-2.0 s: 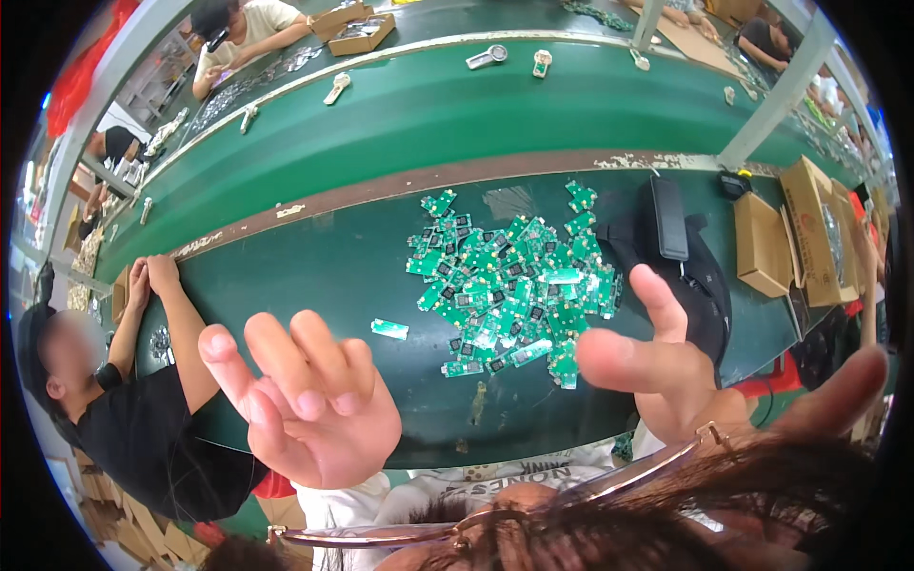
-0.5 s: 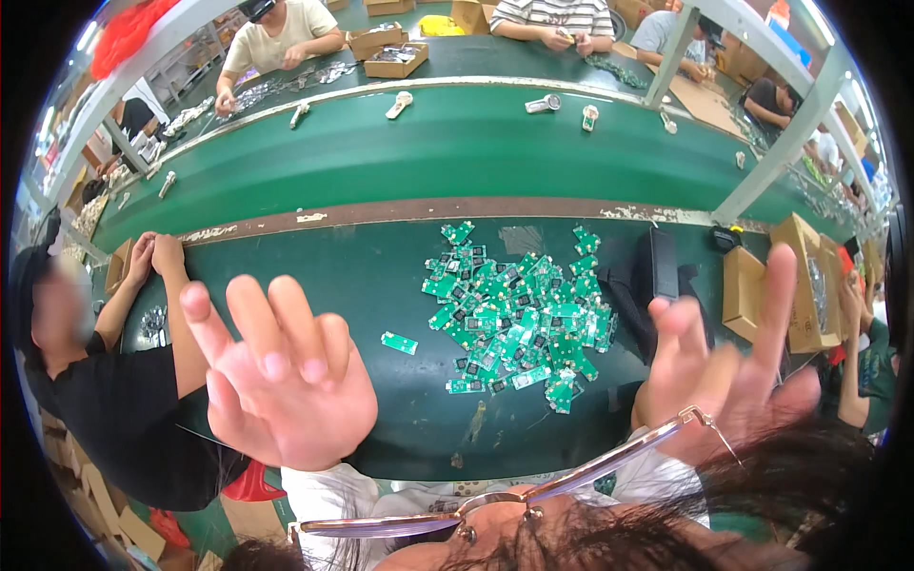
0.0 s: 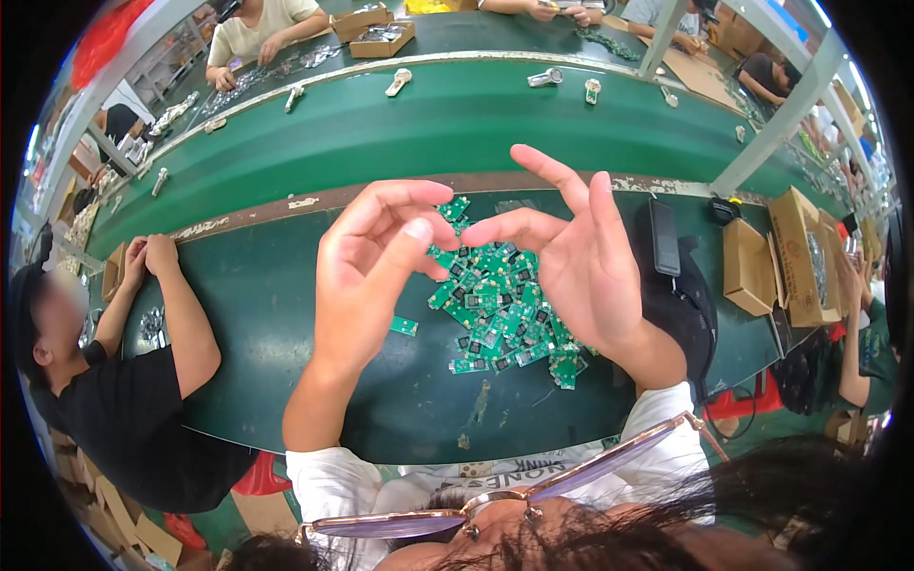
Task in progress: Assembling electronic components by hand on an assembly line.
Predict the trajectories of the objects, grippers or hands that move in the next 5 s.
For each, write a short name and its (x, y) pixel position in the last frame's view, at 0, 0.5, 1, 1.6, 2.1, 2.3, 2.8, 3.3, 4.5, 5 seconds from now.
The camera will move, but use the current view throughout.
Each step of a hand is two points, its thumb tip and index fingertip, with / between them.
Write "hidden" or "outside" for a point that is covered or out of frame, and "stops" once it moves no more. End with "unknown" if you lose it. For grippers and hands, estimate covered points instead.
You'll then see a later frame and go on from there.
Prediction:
left hand: (417, 225)/(438, 195) (454, 266)/(454, 239) (549, 444)/(580, 442) (501, 478)/(562, 519) (492, 480)/(547, 511) (480, 489)/(552, 513) (524, 402)/(566, 402) (472, 228)/(514, 245) (497, 248)/(524, 263) (514, 281)/(526, 276)
right hand: (606, 168)/(509, 156) (611, 181)/(507, 157) (625, 426)/(649, 432) (744, 373)/(747, 341) (743, 385)/(746, 355) (740, 380)/(742, 354) (720, 387)/(723, 358) (720, 441)/(742, 417) (761, 436)/(805, 411) (724, 436)/(736, 407)

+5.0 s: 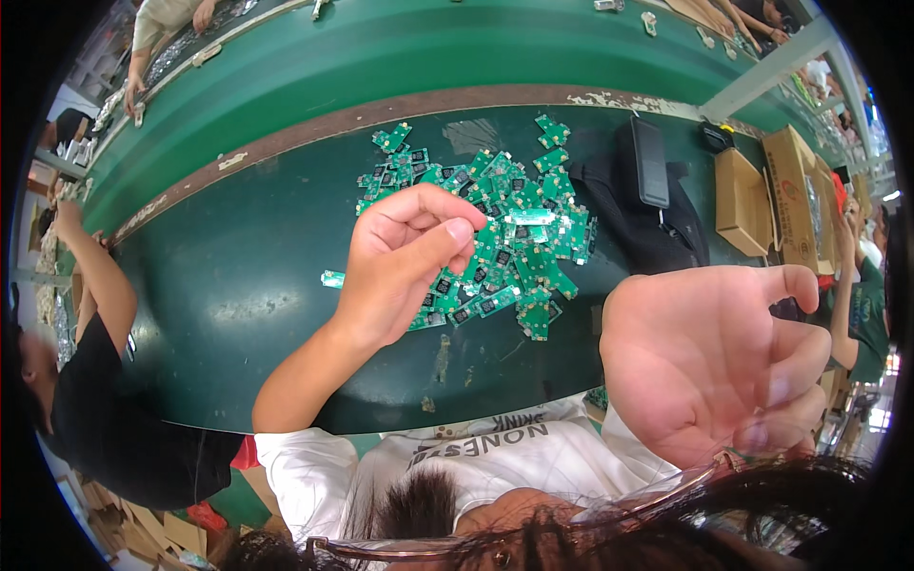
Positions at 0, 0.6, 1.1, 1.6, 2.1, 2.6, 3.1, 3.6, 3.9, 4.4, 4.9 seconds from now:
left hand: (457, 225)/(474, 217) (456, 232)/(458, 237) (506, 335)/(504, 326) unknown
right hand: (725, 468)/(747, 435) (775, 454)/(837, 419) (801, 361)/(853, 263) (374, 372)/(332, 333) (406, 399)/(313, 364) (391, 398)/(339, 374) (422, 389)/(326, 283) (446, 320)/(365, 238) (433, 270)/(375, 191) (444, 222)/(416, 154) (455, 198)/(448, 136)

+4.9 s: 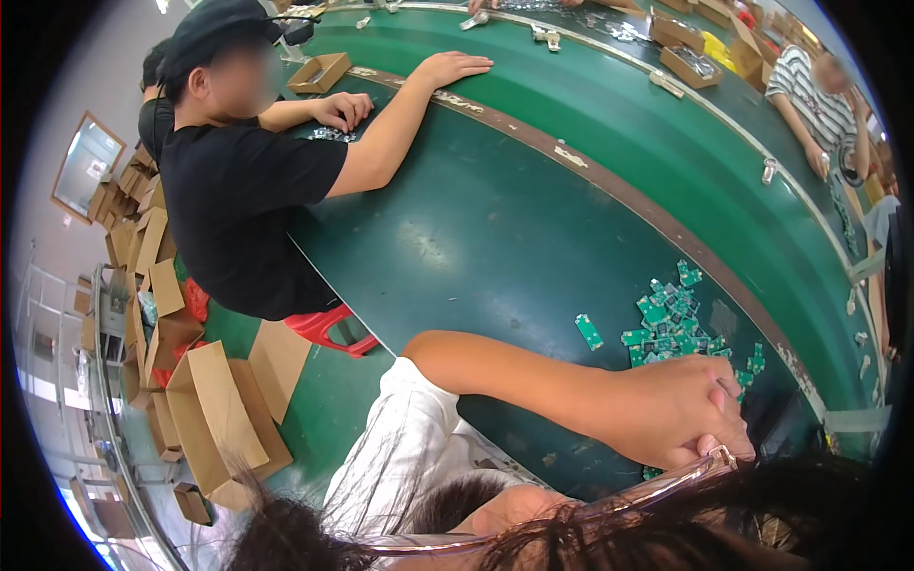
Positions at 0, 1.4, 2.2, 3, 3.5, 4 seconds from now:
pile of green circuit boards: (674, 328) (669, 384) (664, 383) (650, 374) stops
left hand: (708, 477)/(737, 459) (669, 304)/(687, 268) (616, 322)/(640, 297) (614, 288)/(629, 281) (631, 295)/(636, 270) (628, 298)/(637, 275)
right hand: (689, 352)/(721, 314) (744, 346)/(745, 331) (760, 347)/(737, 333) (716, 249)/(729, 234) (615, 173)/(636, 145) (602, 154)/(624, 125)

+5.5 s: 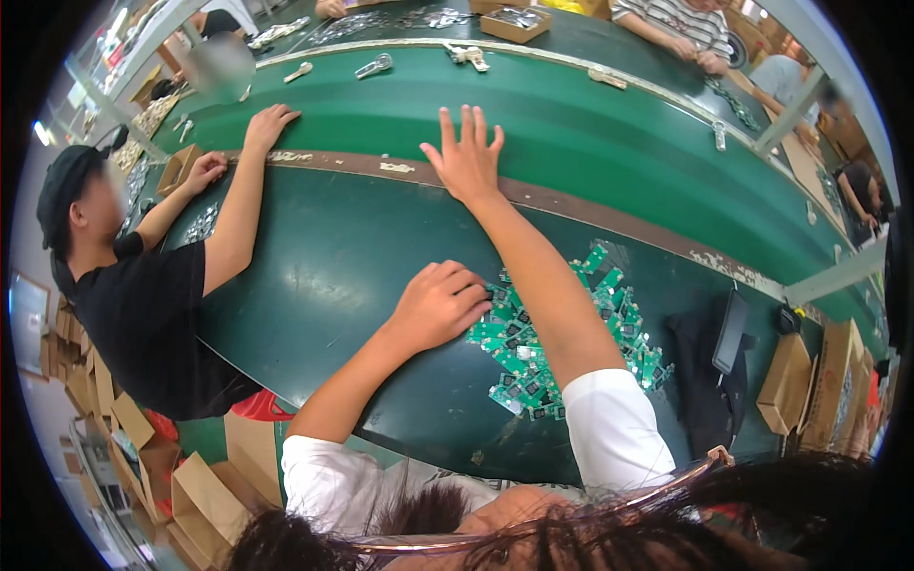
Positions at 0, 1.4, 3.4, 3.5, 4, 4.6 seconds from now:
white mini fan housing: (476, 59) (513, 75) (533, 294) (548, 301) (551, 302) (539, 292)
left hand: (484, 304)/(478, 297) (520, 87)/(523, 72) (481, 312)/(481, 317) (483, 312)/(486, 322) (489, 325)/(489, 313) (488, 321)/(488, 311)
right hand: (426, 146)/(448, 110) (417, 174)/(426, 174) (505, 319)/(488, 300) (500, 327)/(500, 311) (507, 326)/(507, 317) (501, 326)/(506, 322)

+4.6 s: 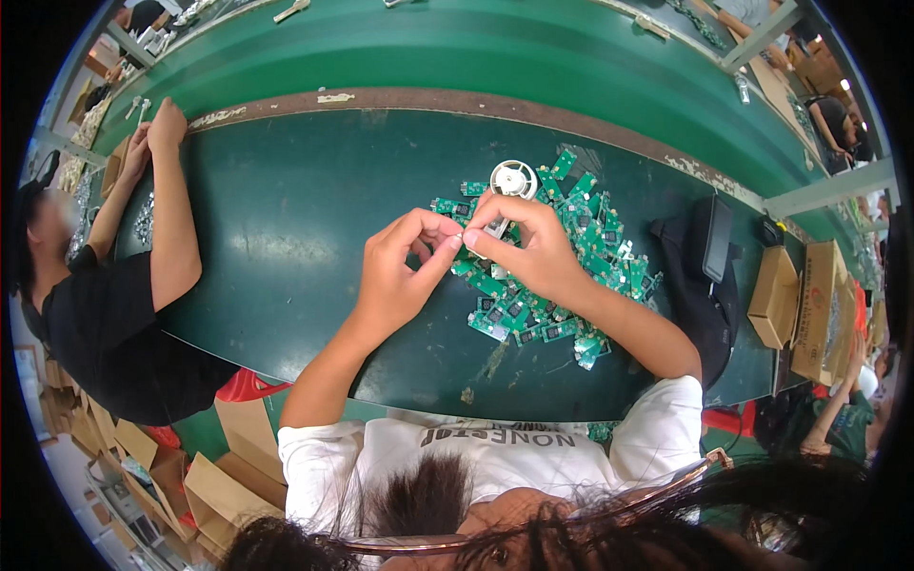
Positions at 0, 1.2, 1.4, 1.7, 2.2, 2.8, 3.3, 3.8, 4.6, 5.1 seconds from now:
white mini fan housing: (506, 200) (505, 209) (512, 207) (508, 208) (508, 209) (502, 207) (496, 206) (495, 205) (481, 206) (492, 209)
small green circuit board: (453, 240) (452, 236) (451, 233) (447, 246) (449, 248) hidden hidden hidden (465, 275) (467, 248)
left hand: (453, 242)/(451, 230) (456, 247)/(458, 229) (456, 243)/(453, 226) (457, 246)/(452, 227) (460, 249)/(455, 232) (461, 248)/(453, 242) (459, 252)/(454, 244) (457, 253)/(457, 242) (470, 256)/(475, 266) (457, 234)/(468, 238)
right hand: (468, 244)/(472, 240) (470, 248)/(479, 245) (471, 242)/(478, 244) (471, 244)/(478, 246) (473, 245)/(479, 245) (469, 245)/(475, 246) (467, 248)/(474, 249) (468, 253)/(474, 253) (472, 235)/(443, 218) (485, 229)/(474, 215)

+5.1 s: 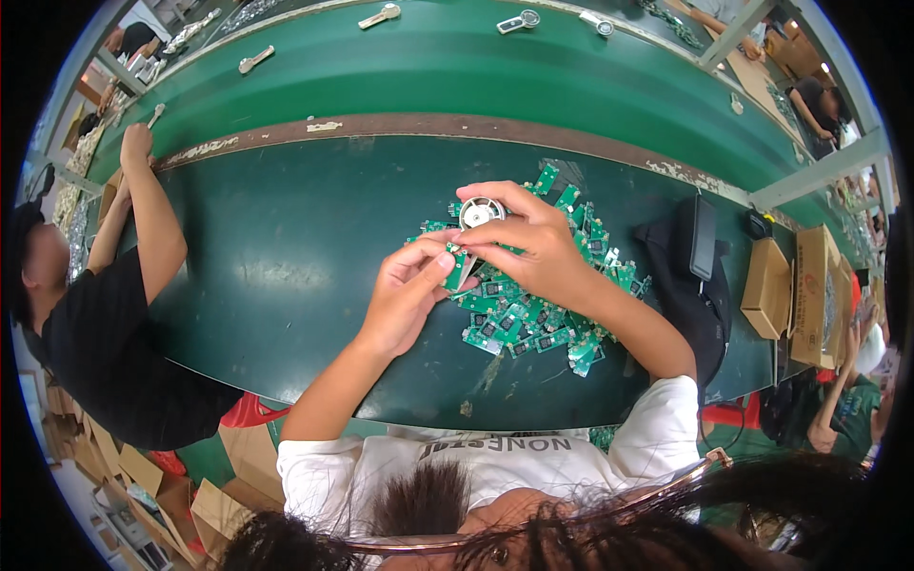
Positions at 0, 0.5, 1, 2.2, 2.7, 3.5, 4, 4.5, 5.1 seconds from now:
white mini fan housing: (477, 230) (470, 230) (466, 236) (461, 245) (442, 248) (531, 27) (562, 33) stops
left hand: (446, 255)/(457, 259) (444, 255)/(452, 252) (451, 265)/(452, 264) (451, 259)/(448, 220) (458, 270)/(439, 243) (469, 271)/(449, 221) (469, 272)/(480, 268) (485, 293)/(494, 286) (480, 289)/(489, 285)
right hand: (472, 250)/(461, 237) (471, 251)/(457, 242) (474, 252)/(451, 245) (482, 264)/(475, 247) (467, 259)/(445, 236) (504, 45)/(510, 34) (459, 529)/(425, 518) (451, 522)/(400, 527) (376, 526)/(339, 501)

